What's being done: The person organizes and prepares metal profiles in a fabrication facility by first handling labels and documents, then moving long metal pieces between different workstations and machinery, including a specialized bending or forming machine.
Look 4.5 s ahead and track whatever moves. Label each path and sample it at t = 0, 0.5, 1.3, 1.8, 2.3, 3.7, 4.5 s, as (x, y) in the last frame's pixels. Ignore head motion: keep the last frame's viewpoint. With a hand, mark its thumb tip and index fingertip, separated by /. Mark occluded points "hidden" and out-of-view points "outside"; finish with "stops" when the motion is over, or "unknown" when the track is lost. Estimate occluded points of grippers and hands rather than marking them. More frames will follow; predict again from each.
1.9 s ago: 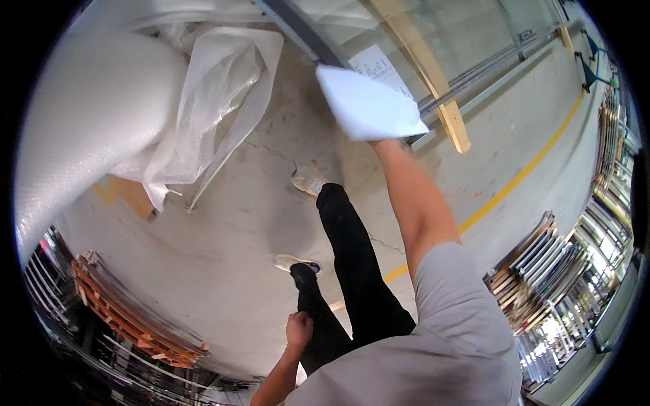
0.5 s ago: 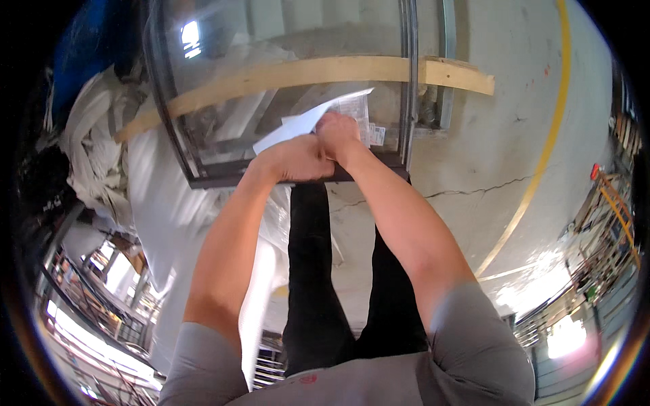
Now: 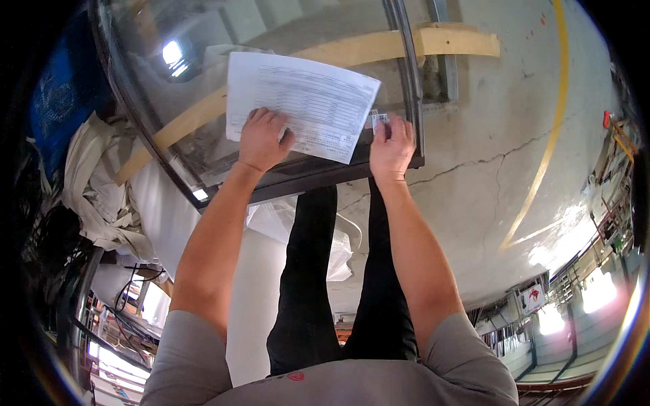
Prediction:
white printed paper sheet: (302, 104) (297, 106) (300, 104) (301, 103) (301, 101) (235, 66) (281, 116)
small white label sticker: (381, 122) (378, 123) (377, 123) (373, 123) (367, 129) (238, 13) hidden
left hand: (286, 131)/(285, 121) (289, 115)/(289, 93) (290, 113)/(289, 91) (293, 115)/(289, 92) (296, 114)/(292, 93) (301, 133)/(280, 106) (378, 385)/(377, 382)
right hand: (377, 121)/(384, 114) (389, 121)/(391, 116) (391, 119)/(395, 115) (390, 122)/(395, 118) (390, 136)/(392, 131) (442, 170)/(444, 159) outside

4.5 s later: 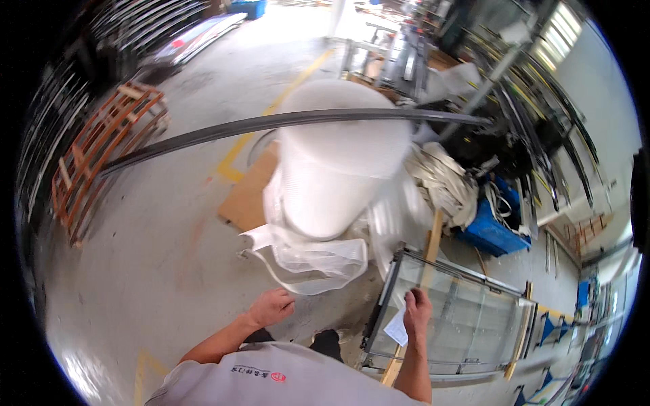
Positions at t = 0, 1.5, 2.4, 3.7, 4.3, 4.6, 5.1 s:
long dark metal profile: (289, 118) (273, 110) (261, 107) (298, 117) (230, 113) (176, 143) (181, 124)
long dark metal profile: (289, 122) (289, 122) (266, 128) (286, 149) (226, 110) (161, 124) (147, 108)
left hand: (290, 305)/(290, 304) (186, 122)/(185, 123) (170, 121)/(171, 122) (191, 140)/(197, 131) (138, 113)/(147, 102) (113, 111)/(117, 100) (106, 121)/(107, 112)
right hand: (409, 296)/(409, 293) (261, 127)/(268, 136) (241, 119)/(241, 118) (259, 139)/(255, 141) (259, 114)/(264, 114) (274, 101)/(270, 99) (146, 74)/(147, 74)

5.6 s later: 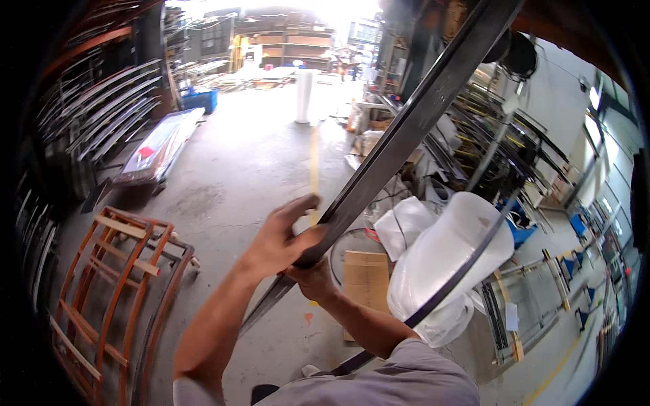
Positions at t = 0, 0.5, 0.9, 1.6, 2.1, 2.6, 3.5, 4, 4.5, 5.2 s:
long dark metal profile: (371, 167) (315, 128) (318, 109) (255, 91) (239, 81) (245, 74) (253, 72) (241, 133) (146, 125) (200, 104)
long dark metal profile: (380, 175) (328, 132) (340, 118) (371, 103) (342, 86) (347, 82) (264, 75) (248, 135) (149, 125) (201, 104)
left hand: (318, 231)/(312, 210) (248, 239)/(264, 250) (244, 257)/(256, 266) (226, 258)/(233, 255) (218, 261)/(223, 255) (222, 262)/(228, 254) (204, 259)/(218, 262) (196, 249)/(203, 241) (173, 140)/(176, 136) (215, 105)/(217, 104)
right hand: (285, 267)/(286, 263) (247, 292)/(248, 286) (244, 304)/(244, 297) (237, 305)/(239, 302) (238, 302)/(237, 299) (232, 308)/(238, 306) (210, 296)/(217, 286) (214, 298)/(226, 288) (188, 214)/(196, 201) (235, 143)/(237, 138)

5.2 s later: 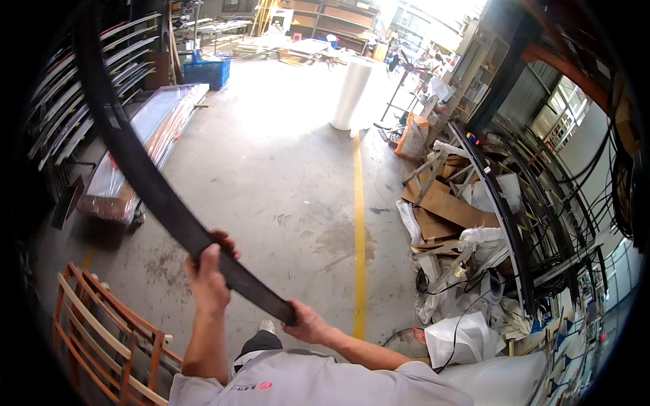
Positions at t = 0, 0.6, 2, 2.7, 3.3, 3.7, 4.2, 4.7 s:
long dark metal profile: (162, 203) (296, 124) (316, 66) (327, 65) (356, 62) (370, 69) (379, 75) (400, 80)
long dark metal profile: (168, 204) (297, 124) (316, 66) (327, 66) (357, 62) (370, 69) (379, 75) (400, 80)
left hand: (214, 247)/(220, 235) (288, 61)/(288, 57) (302, 7)/(303, 4) (313, 9)/(314, 6) (311, 59)/(308, 62) (323, 63)/(322, 64) (343, 62)/(342, 63) (362, 72)/(360, 73)
right hand: (283, 324)/(285, 303) (304, 166)/(309, 167) (312, 92)/(313, 94) (312, 75)/(315, 78) (337, 69)/(339, 72) (349, 72)/(350, 74) (362, 76)/(363, 77) (383, 80)/(384, 82)

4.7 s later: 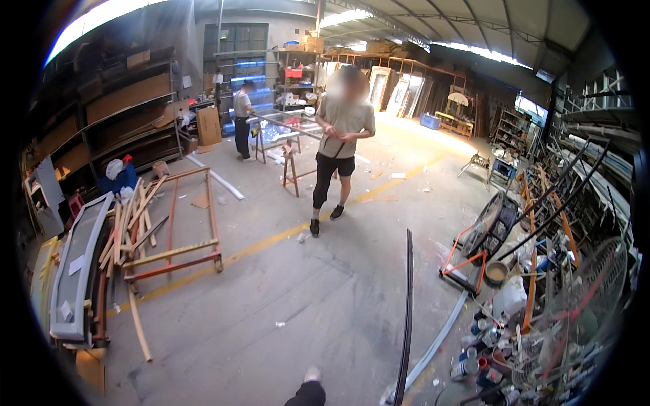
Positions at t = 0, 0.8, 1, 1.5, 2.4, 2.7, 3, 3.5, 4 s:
long dark metal profile: (408, 325) (423, 231) (430, 216) (428, 202) (449, 170) (452, 172) (454, 166) (456, 151) (458, 151)
long dark metal profile: (410, 325) (424, 231) (431, 216) (429, 203) (449, 171) (453, 173) (454, 166) (456, 151) (458, 151)
left hand: outside (327, 285)/(323, 289) (344, 267)/(342, 272) (382, 198)/(380, 201) (405, 175)/(405, 176) (415, 159)/(415, 160) (418, 150)/(418, 152) (417, 151)/(417, 152) (431, 139)/(431, 140)
right hand: outside/(387, 405) (415, 282)/(416, 286) (421, 257)/(422, 261) (429, 228)/(431, 234) (443, 176)/(444, 182) (443, 177)/(445, 182) (442, 169)/(444, 174) (451, 153)/(449, 155) (450, 151)/(449, 154)

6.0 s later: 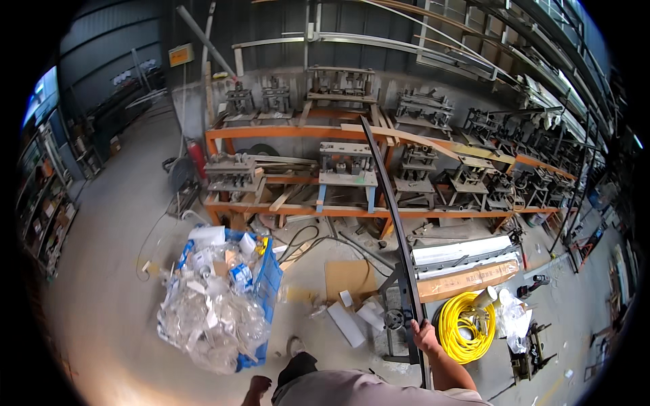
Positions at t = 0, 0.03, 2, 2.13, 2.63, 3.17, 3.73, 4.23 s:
long dark metal profile: (403, 254) (398, 248) (414, 216) (415, 207) (403, 156) (384, 116) stops
long dark metal profile: (407, 254) (402, 248) (415, 217) (417, 208) (405, 156) (385, 115) stops
left hand: (270, 385)/(272, 383) (265, 375)/(266, 373) (278, 214)/(274, 217) (287, 211)/(284, 214) (283, 195)/(281, 199) (277, 225)/(276, 226) (274, 228)/(272, 229) (272, 226)/(271, 229)
right hand: (412, 323)/(419, 328) (411, 318)/(419, 323) (415, 232)/(431, 229) (416, 230)/(436, 226) (400, 154)/(405, 153) (343, 91)/(345, 95) (344, 95)/(346, 97) (334, 92)/(335, 91)

